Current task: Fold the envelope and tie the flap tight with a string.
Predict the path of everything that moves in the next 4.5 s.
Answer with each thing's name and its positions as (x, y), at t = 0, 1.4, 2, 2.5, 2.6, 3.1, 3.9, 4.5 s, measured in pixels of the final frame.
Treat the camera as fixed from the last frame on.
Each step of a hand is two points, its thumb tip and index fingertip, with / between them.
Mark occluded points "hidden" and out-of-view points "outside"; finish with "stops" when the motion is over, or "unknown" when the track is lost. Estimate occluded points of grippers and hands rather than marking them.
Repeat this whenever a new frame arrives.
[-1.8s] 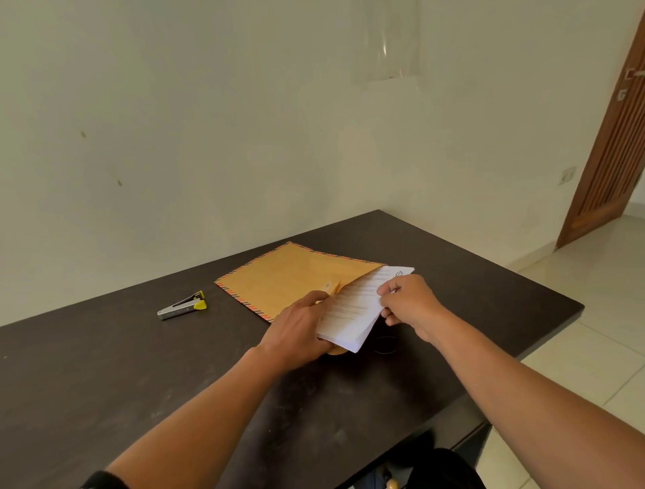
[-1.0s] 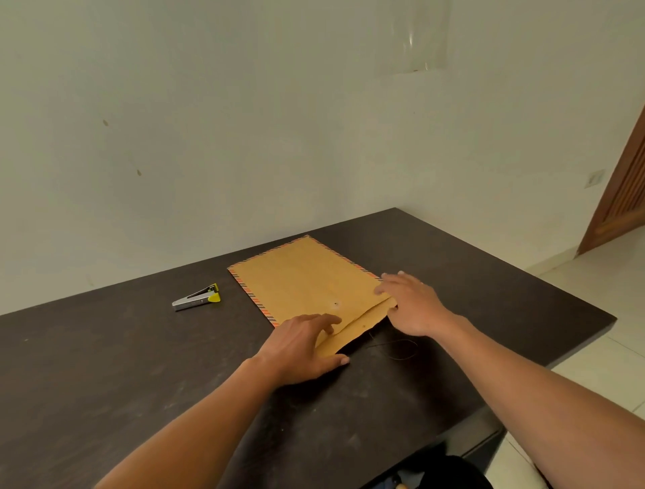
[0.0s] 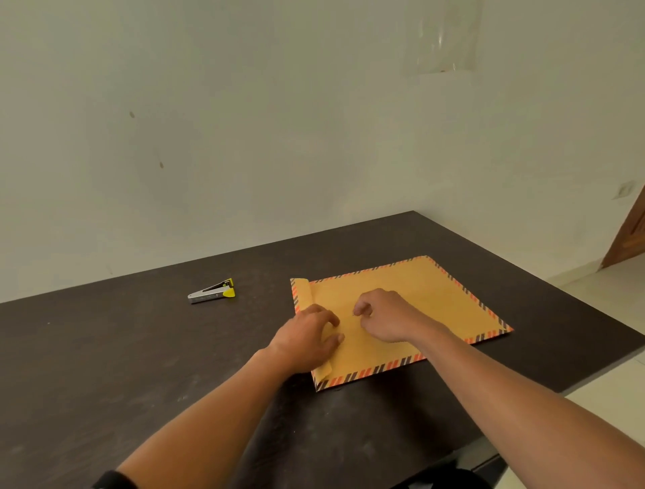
brown airmail envelope with string tie: (398, 316) (369, 392) (355, 394) (356, 395) (355, 394) (354, 393) (353, 395) (359, 401)
left hand: (342, 333)/(338, 319) (301, 322)/(317, 306) (299, 325)/(304, 306) (300, 324)/(304, 304) (301, 323)/(306, 305) (303, 321)/(309, 304) (305, 318)/(310, 302) (314, 319)/(317, 304)
right hand: (363, 318)/(353, 313) (349, 295)/(342, 295) (317, 309)/(319, 305) (325, 296)/(325, 299) (326, 293)/(322, 290) (322, 291)/(320, 300) (333, 303)/(348, 311) (347, 311)/(365, 321)

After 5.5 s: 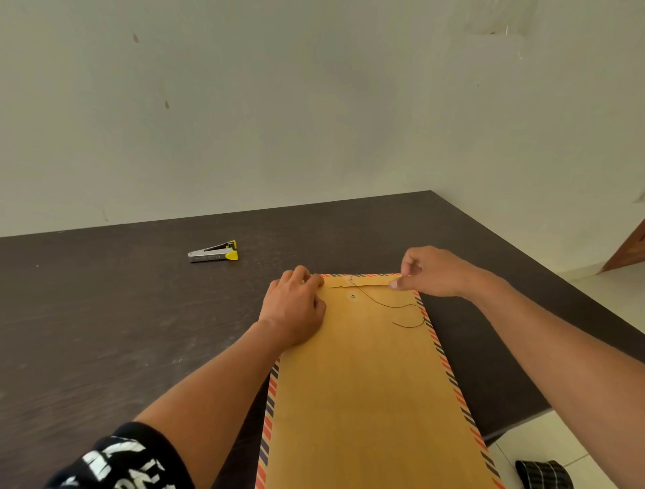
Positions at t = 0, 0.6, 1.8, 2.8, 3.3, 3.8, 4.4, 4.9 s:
left hand: (321, 294)/(322, 278) (329, 294)/(336, 278) (326, 295)/(331, 278) (325, 295)/(331, 278) (324, 295)/(330, 278) (326, 295)/(331, 278) (322, 296)/(327, 281) (319, 297)/(319, 284)
right hand: (390, 285)/(401, 279) (363, 299)/(372, 299) (379, 289)/(376, 291) (377, 298)/(376, 304) (381, 281)/(376, 288) (380, 298)/(374, 304) (352, 297)/(342, 305) (334, 283)/(328, 284)

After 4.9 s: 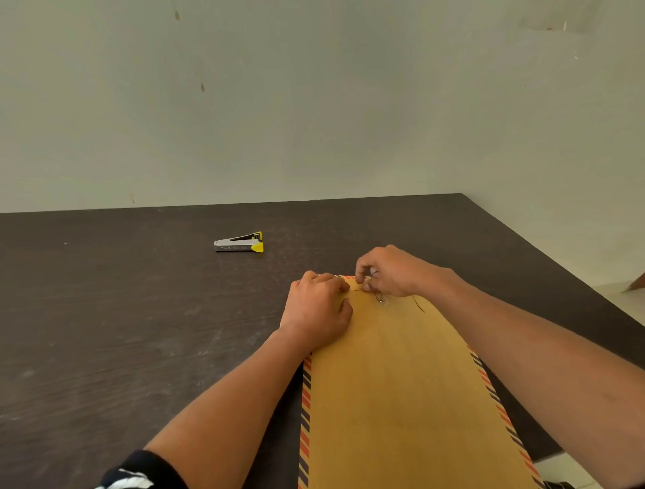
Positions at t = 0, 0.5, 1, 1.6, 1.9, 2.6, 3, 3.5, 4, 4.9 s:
left hand: (348, 298)/(347, 284) (354, 301)/(362, 286) (357, 302)/(368, 282) (365, 303)/(377, 279) (362, 300)/(374, 279) (357, 298)/(357, 273) (355, 300)/(349, 279) (355, 300)/(349, 278) (355, 299)/(364, 286) (355, 300)/(364, 286)
right hand: (363, 284)/(356, 285) (364, 273)/(357, 278) (372, 280)/(366, 278) (378, 276)/(376, 273) (405, 280)/(402, 280) (405, 312)/(398, 322) (378, 302)/(373, 311) (373, 286)/(368, 288) (375, 279)/(373, 281) (383, 289)/(385, 296)

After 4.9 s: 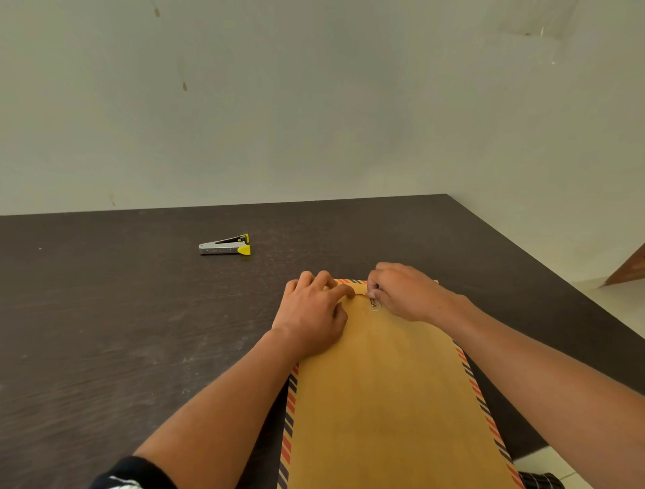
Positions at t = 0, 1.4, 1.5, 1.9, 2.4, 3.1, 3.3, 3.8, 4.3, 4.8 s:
brown airmail envelope with string tie: (383, 387) (384, 384) (383, 384) (382, 385) (384, 388) (383, 382) (382, 381) (422, 332) (393, 298) (394, 273)
left hand: (343, 302)/(352, 288) (343, 302)/(351, 287) (342, 302)/(350, 288) (342, 302)/(351, 287) (344, 302)/(352, 288) (323, 307)/(312, 287) (328, 322)/(315, 305) (359, 307)/(355, 300) (335, 230)/(346, 256) (282, 201)/(263, 229)
right hand: (370, 290)/(373, 297) (360, 282)/(365, 286) (362, 282)/(367, 287) (369, 275)/(375, 283) (383, 289)/(387, 295) (412, 316)/(419, 308) (413, 315)/(414, 310) (443, 226)/(431, 219) (393, 187)/(389, 179) (429, 177)/(428, 177)

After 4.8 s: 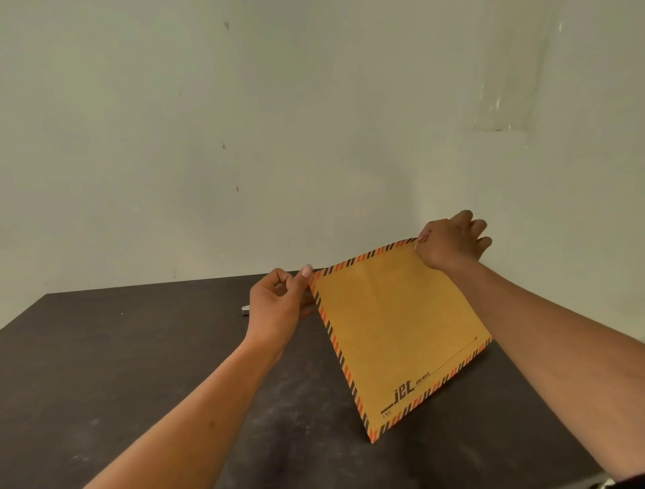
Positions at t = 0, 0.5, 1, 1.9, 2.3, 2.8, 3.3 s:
brown airmail envelope with string tie: (401, 323) (386, 307) (369, 328) (360, 285) (350, 292) (350, 287) (339, 286)
silver and yellow stapler: (246, 311) (246, 311) (246, 311) (246, 311) (246, 311) (275, 300) (259, 296)
left hand: (311, 269)/(298, 290) (310, 294)/(326, 284) (292, 302)/(297, 286) (311, 292)/(302, 277) (304, 298)/(301, 298) (278, 303)/(280, 289) (258, 301)/(254, 299)
right hand: (424, 245)/(424, 245) (443, 249)/(447, 228) (440, 316)/(432, 305) (407, 268)/(404, 263) (389, 282)/(388, 277) (329, 296)/(328, 285) (302, 303)/(303, 297)

